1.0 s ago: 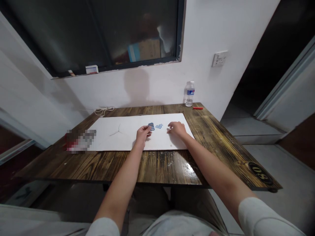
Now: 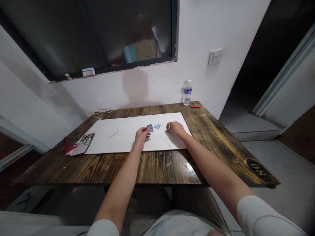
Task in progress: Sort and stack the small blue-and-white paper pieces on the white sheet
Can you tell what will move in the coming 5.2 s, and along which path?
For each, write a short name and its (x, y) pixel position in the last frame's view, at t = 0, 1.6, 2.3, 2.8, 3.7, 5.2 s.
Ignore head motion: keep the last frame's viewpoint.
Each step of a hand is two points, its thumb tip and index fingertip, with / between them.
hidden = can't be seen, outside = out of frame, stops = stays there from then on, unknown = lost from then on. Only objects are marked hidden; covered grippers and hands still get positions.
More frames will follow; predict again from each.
small stack of blue-and-white pieces: (150, 128) (163, 123) (164, 123) (163, 124) (163, 125) (159, 126)
right hand: (168, 131)/(167, 129) (160, 124)/(162, 125) (161, 124)/(163, 126) (161, 125)/(163, 126) (161, 126)/(163, 127) (157, 128)/(160, 129)

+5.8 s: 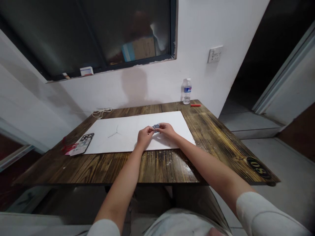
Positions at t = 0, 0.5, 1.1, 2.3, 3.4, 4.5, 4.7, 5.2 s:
small stack of blue-and-white pieces: (157, 127) (157, 127) (156, 127) (147, 126) stops
small blue-and-white piece: hidden hidden hidden (156, 126) (155, 130) (158, 134) stops
left hand: (154, 131)/(154, 131) (153, 129)/(152, 130) (155, 132)/(154, 133) (149, 127)/(146, 129) stops
right hand: (155, 129)/(157, 130) (156, 128)/(158, 129) (155, 130)/(157, 131) (156, 135)/(155, 130) (158, 134)/(155, 133) stops

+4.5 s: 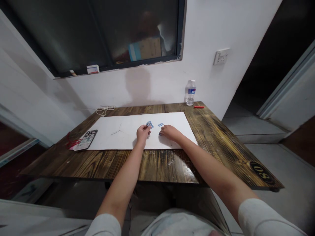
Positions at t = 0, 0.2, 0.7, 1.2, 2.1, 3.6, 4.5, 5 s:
small blue-and-white piece: (160, 134) (160, 134) (161, 133) (158, 127) hidden hidden hidden hidden
small blue-and-white piece: (160, 125) (160, 125) (160, 125) (160, 125) (160, 125) (162, 132) stops
right hand: (162, 134)/(162, 135) (162, 134)/(162, 135) (161, 133)/(161, 132) (158, 126)/(159, 126) (163, 127)/(162, 121) (165, 132)/(162, 132) (164, 132)/(161, 132) (163, 132)/(164, 130)

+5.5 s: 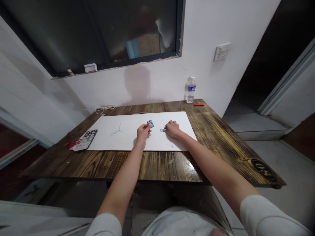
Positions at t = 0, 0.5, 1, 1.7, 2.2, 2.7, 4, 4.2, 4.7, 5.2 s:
small stack of blue-and-white pieces: (150, 124) (151, 124) (150, 124) (149, 124) (154, 124) (157, 126) (155, 126) stops
small blue-and-white piece: (163, 130) (163, 130) (161, 131) (159, 127) (157, 123) hidden hidden hidden hidden hidden
left hand: (152, 125)/(149, 126) (153, 125)/(150, 126) (152, 125)/(149, 126) (152, 125)/(149, 126) (156, 126)/(152, 127) (159, 130)/(156, 130) (156, 126)/(157, 127) (156, 126)/(156, 127) (155, 125)/(154, 126) (156, 125)/(154, 128)
right hand: (163, 130)/(165, 129) (164, 130)/(165, 129) (163, 131)/(162, 129) (159, 127)/(160, 128) (157, 126)/(160, 126) (158, 129)/(159, 128) (156, 128)/(158, 128) (155, 127)/(158, 128) (157, 125)/(160, 126) (156, 128)/(158, 128)

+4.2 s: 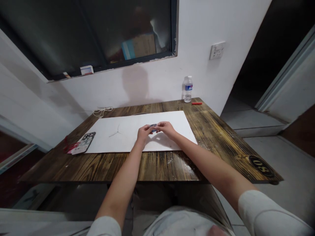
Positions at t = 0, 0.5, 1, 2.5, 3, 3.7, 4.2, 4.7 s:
right hand: (153, 128)/(157, 128) (155, 126)/(158, 126) (154, 128)/(156, 129) (153, 135)/(151, 125) (155, 134)/(151, 126) (155, 133)/(151, 125) (153, 134)/(150, 127) (153, 130)/(154, 129)

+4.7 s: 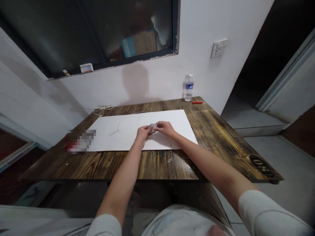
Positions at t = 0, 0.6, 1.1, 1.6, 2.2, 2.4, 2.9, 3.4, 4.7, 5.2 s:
left hand: (154, 126)/(153, 127) (155, 127)/(152, 126) (155, 126)/(153, 126) (155, 125)/(155, 126) (154, 134)/(159, 133) (153, 135)/(158, 134) (158, 133)/(159, 127) (157, 135)/(157, 138) (149, 133)/(151, 132) (158, 140)/(162, 134)
right hand: (153, 129)/(154, 128) (156, 126)/(156, 126) (156, 126)/(156, 126) (157, 126)/(158, 125) (160, 128)/(157, 127) (162, 131)/(157, 131) (160, 133)/(154, 127) (162, 133)/(156, 132) (165, 135)/(163, 135) (161, 130)/(157, 129)

